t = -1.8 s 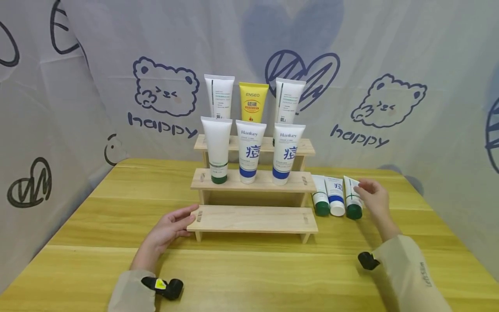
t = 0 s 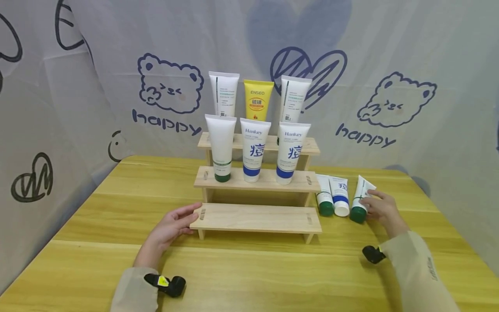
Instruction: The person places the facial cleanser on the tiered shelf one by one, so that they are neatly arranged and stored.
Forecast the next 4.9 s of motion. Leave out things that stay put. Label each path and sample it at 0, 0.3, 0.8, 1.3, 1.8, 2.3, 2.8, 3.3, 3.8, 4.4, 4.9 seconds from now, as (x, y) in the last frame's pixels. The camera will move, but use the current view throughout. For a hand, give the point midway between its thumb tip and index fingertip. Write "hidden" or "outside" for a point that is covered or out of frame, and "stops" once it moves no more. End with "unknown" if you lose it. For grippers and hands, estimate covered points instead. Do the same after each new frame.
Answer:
white tube with green cap and printed label: (362, 198) (360, 198) (365, 194) (359, 186) (349, 176) (338, 174) (316, 176) (288, 178) (257, 182) (241, 182) (233, 184)
right hand: (356, 195) (356, 194) (360, 188) (354, 180) (345, 171) (334, 171) (313, 175) (286, 175) (254, 181) (237, 182) (229, 185)

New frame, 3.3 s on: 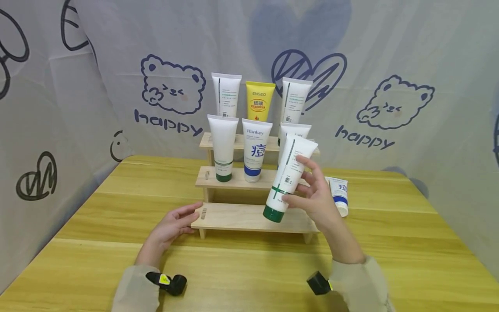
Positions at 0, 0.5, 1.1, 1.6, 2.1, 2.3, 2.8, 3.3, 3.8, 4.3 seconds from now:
white tube with green cap and printed label: (288, 178) (258, 182) (242, 181) (234, 184) (226, 189) (222, 191) stops
right hand: (286, 175) (255, 180) (239, 182) (231, 185) (224, 192) (222, 194) (219, 195) (219, 196) (245, 183) (283, 165)

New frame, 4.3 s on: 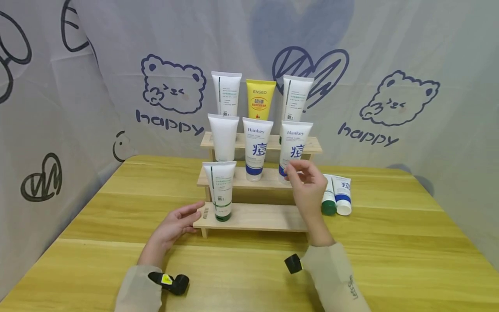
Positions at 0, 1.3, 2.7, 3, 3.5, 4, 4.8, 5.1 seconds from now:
white and blue Hankey cleanser tube: (342, 194) (342, 194) (342, 194) (344, 196) (347, 197) (353, 195) (364, 190) (362, 188)
right hand: (285, 164) (338, 168) (336, 189) (338, 191) (343, 192) (349, 190) (356, 182) (358, 178)

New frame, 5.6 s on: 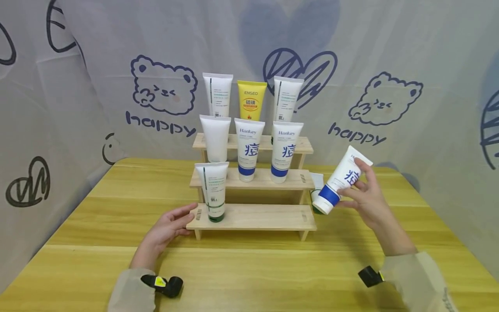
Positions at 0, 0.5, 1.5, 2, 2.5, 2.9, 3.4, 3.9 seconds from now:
white and blue Hankey cleanser tube: (342, 179) (323, 176) (276, 179) (256, 185) (250, 189) stops
right hand: (338, 173) (321, 172) (271, 177) (252, 184) (245, 189) (245, 195) (257, 200) (275, 204)

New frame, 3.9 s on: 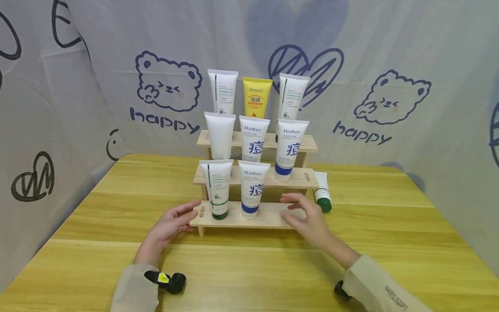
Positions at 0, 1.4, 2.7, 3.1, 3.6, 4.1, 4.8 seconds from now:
plain white tube with green cap: (322, 191) (322, 191) (320, 193) (323, 192) (334, 187) (345, 175) (321, 178)
right hand: (279, 203) (322, 186) (319, 187) (325, 189) (334, 187) (345, 175) (327, 175)

